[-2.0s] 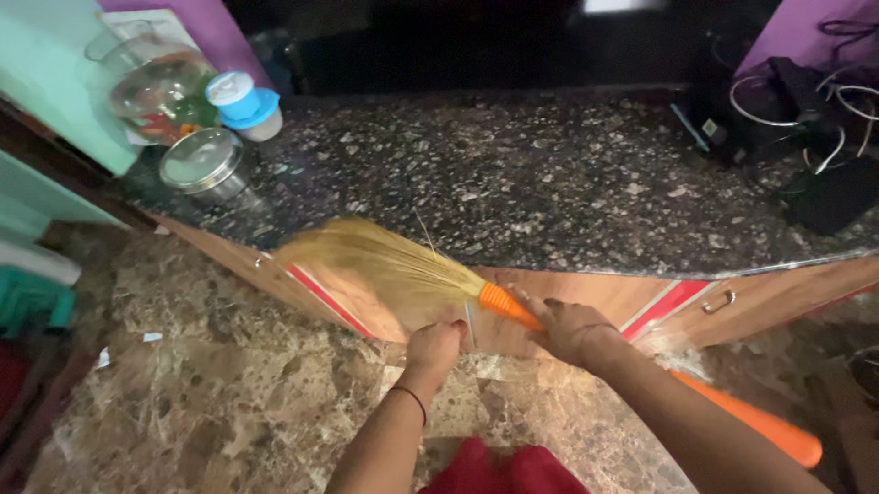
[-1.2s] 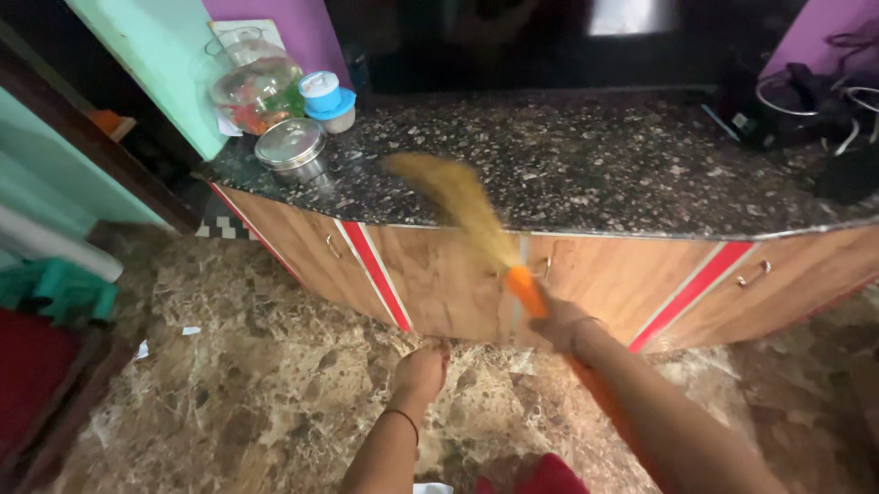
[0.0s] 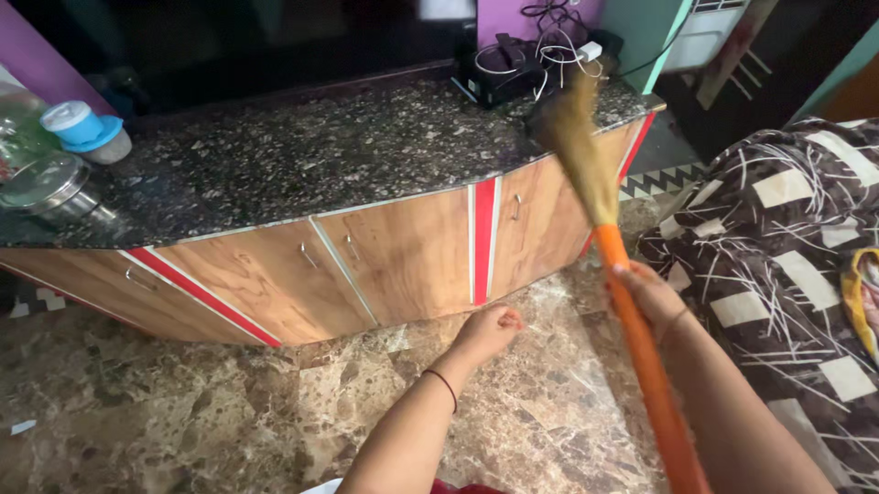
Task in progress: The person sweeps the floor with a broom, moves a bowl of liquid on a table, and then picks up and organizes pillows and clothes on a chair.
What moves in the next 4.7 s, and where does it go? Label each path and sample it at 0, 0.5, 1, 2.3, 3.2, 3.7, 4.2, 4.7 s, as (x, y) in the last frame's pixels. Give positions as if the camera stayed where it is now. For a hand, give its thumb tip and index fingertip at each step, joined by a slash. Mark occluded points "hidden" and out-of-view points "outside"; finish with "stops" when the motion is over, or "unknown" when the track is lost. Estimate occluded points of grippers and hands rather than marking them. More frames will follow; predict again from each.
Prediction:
grass broom with orange handle: (611, 244) (635, 215) (642, 210) (215, 284) outside (266, 399) (577, 358) (651, 267)
left hand: (516, 327)/(517, 320) (542, 318)/(543, 315) (521, 334)/(521, 331) (241, 397)/(266, 394) outside outside/(184, 493) (415, 384)/(418, 385) (555, 305)/(557, 307)
right hand: (619, 269)/(611, 267) (642, 228)/(626, 243) (631, 225)/(625, 240) (237, 350)/(246, 338) (22, 415)/(30, 377) (293, 420)/(291, 409) (557, 386)/(575, 371) (648, 292)/(655, 281)

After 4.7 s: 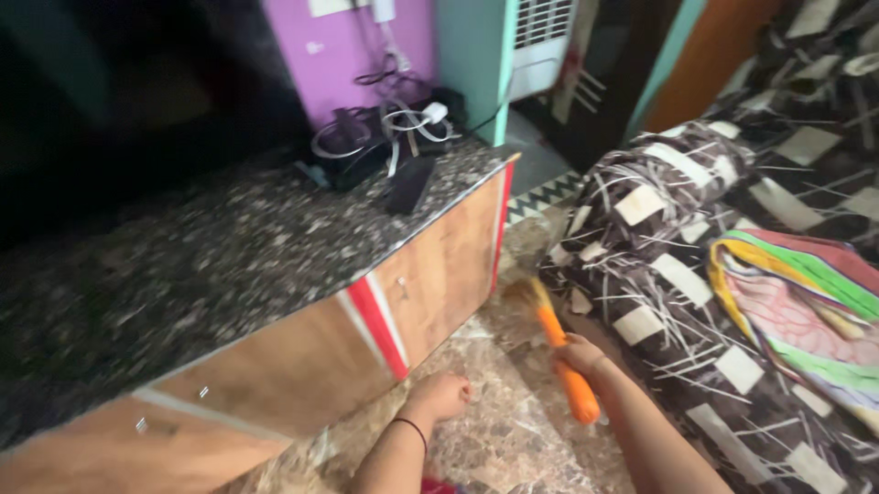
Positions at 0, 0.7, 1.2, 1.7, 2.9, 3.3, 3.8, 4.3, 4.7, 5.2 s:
grass broom with orange handle: (549, 322) (556, 227) (571, 173) (575, 125) (514, 50) (493, 36) (434, 20) outside (378, 24) (388, 43)
left hand: (465, 399)/(468, 398) (517, 189)/(518, 178) (531, 161)/(528, 163) (574, 105)/(577, 99) (508, 39)/(523, 54) (508, 43)/(514, 50) (467, 20)/(465, 27) (440, 3)/(427, 14) (401, 58)/(384, 64) (396, 53)/(381, 63)
right hand: (552, 352)/(558, 334) (548, 253)/(562, 242) (571, 190)/(572, 186) (562, 130)/(556, 131) (507, 57)/(502, 62) (510, 55)/(499, 54) (472, 44)/(459, 41) (405, 1)/(401, 3) (394, 27)/(386, 26) (402, 45)/(400, 47)

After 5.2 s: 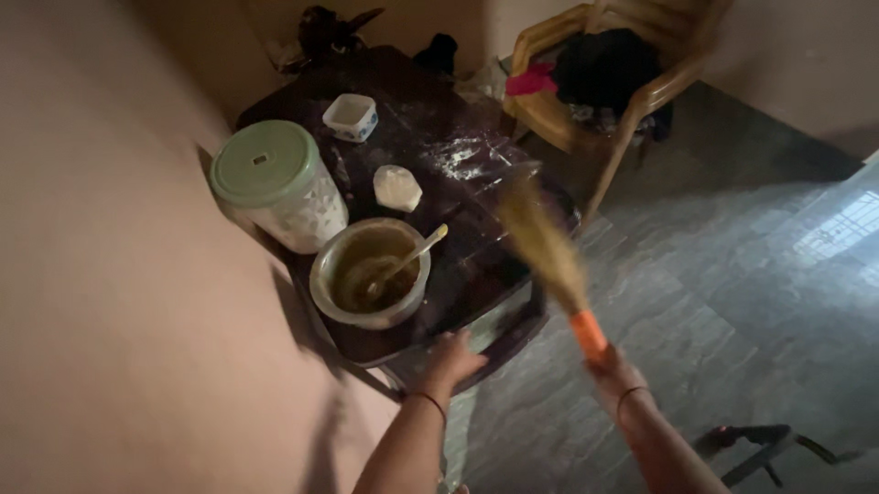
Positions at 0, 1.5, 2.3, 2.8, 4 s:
grass broom with orange handle: (588, 329) (629, 329) (662, 250) (664, 254) (493, 196)
left hand: (491, 361)/(472, 336) (494, 342)/(477, 315) (469, 365)/(469, 323) (466, 366)/(469, 326) (463, 335)/(467, 325)
right hand: (585, 363)/(599, 356) (624, 357)/(640, 345) (658, 271)/(681, 263) (659, 268)/(689, 277) (479, 197)/(502, 186)

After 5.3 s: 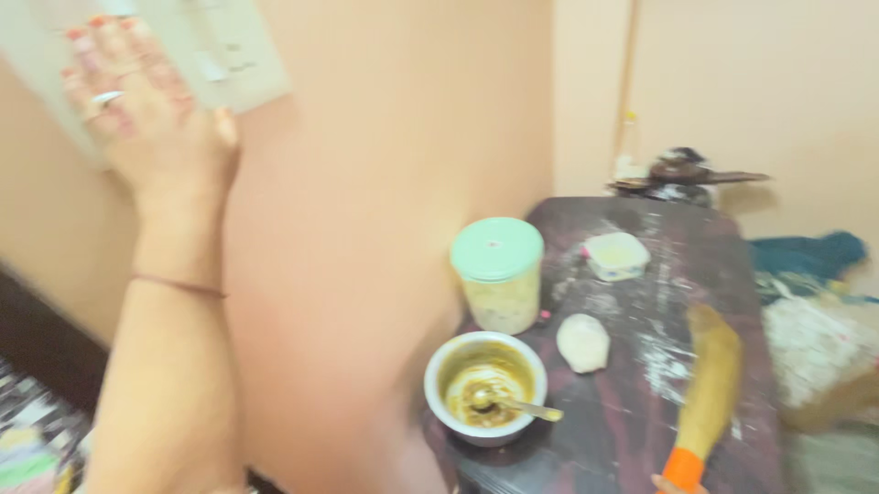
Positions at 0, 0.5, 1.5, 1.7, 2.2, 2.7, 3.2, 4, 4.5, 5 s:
grass broom with orange handle: (683, 468) (743, 450) outside outside outside outside outside outside outside outside
small white plastic bag of flour: (582, 342) (582, 342) (582, 342) (591, 336) (595, 344) (585, 345) (581, 296) (571, 351) (561, 354) (561, 354)
left hand: (213, 120)/(132, 42) (606, 436)/(629, 417) (627, 357)/(626, 344) (594, 350)/(594, 332) (592, 349)/(599, 346) (574, 318)/(571, 313) (563, 274)/(561, 272) (565, 327)/(564, 327) (617, 386)/(622, 376) (630, 475)/(635, 461)
right hand: (635, 373)/(659, 366) (717, 485)/(758, 457) outside outside outside outside outside outside outside outside

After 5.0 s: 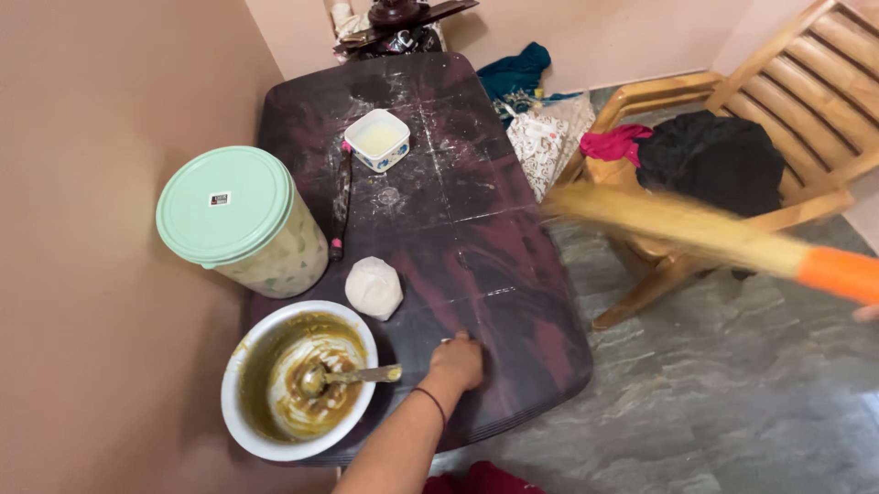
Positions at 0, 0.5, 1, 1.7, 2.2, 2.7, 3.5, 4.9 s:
grass broom with orange handle: (828, 270) (799, 233) (668, 243) (583, 194) (490, 179) (468, 193) (464, 193) (458, 193)
rolling pin with pink ends: (342, 199) (342, 199) (342, 199) (342, 199) (342, 199) (343, 184) (289, 109) (175, 191)
left hand: (478, 371)/(476, 351) (477, 390)/(467, 346) (483, 395)/(467, 346) (476, 360)/(463, 337) (436, 260)/(434, 254) (366, 242)/(349, 226) (358, 169)/(344, 179) (368, 145)/(367, 147)
right hand: (752, 339)/(759, 305) (794, 293)/(794, 250) (669, 271)/(693, 250) (583, 218)/(599, 191) (479, 192)/(485, 197) (463, 203)/(465, 210) (461, 203)/(462, 210) (453, 205)/(459, 212)

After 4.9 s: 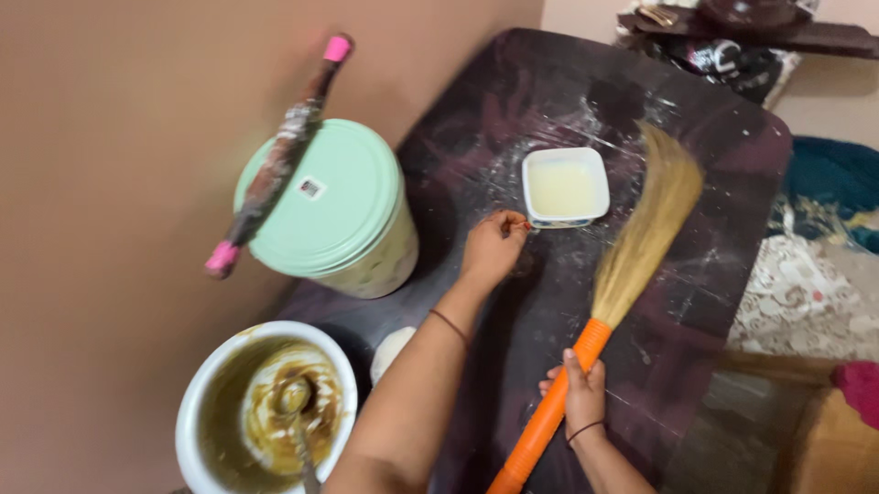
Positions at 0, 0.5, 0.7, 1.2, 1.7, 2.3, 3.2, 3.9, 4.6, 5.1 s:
grass broom with orange handle: (591, 340) (591, 341) (590, 342) (589, 339) (595, 354) (543, 478) outside (548, 357) (575, 210) (534, 188)
small square white bowl: (564, 187) (566, 186) (555, 209) (496, 326) (470, 446) outside outside stops
left hand: (524, 223)/(523, 219) (540, 211)/(536, 216) (529, 237)/(526, 239) (468, 366)/(468, 366) (439, 488)/(436, 489) outside outside outside/(526, 427) outside/(530, 387) (565, 492)/(532, 383)
right hand: (569, 351)/(573, 359) (569, 355)/(573, 360) (567, 355)/(572, 360) (566, 353)/(572, 357) (578, 401)/(602, 358) outside/(561, 472) outside (562, 404)/(569, 354) (560, 248)/(575, 206) (533, 246)/(531, 203)

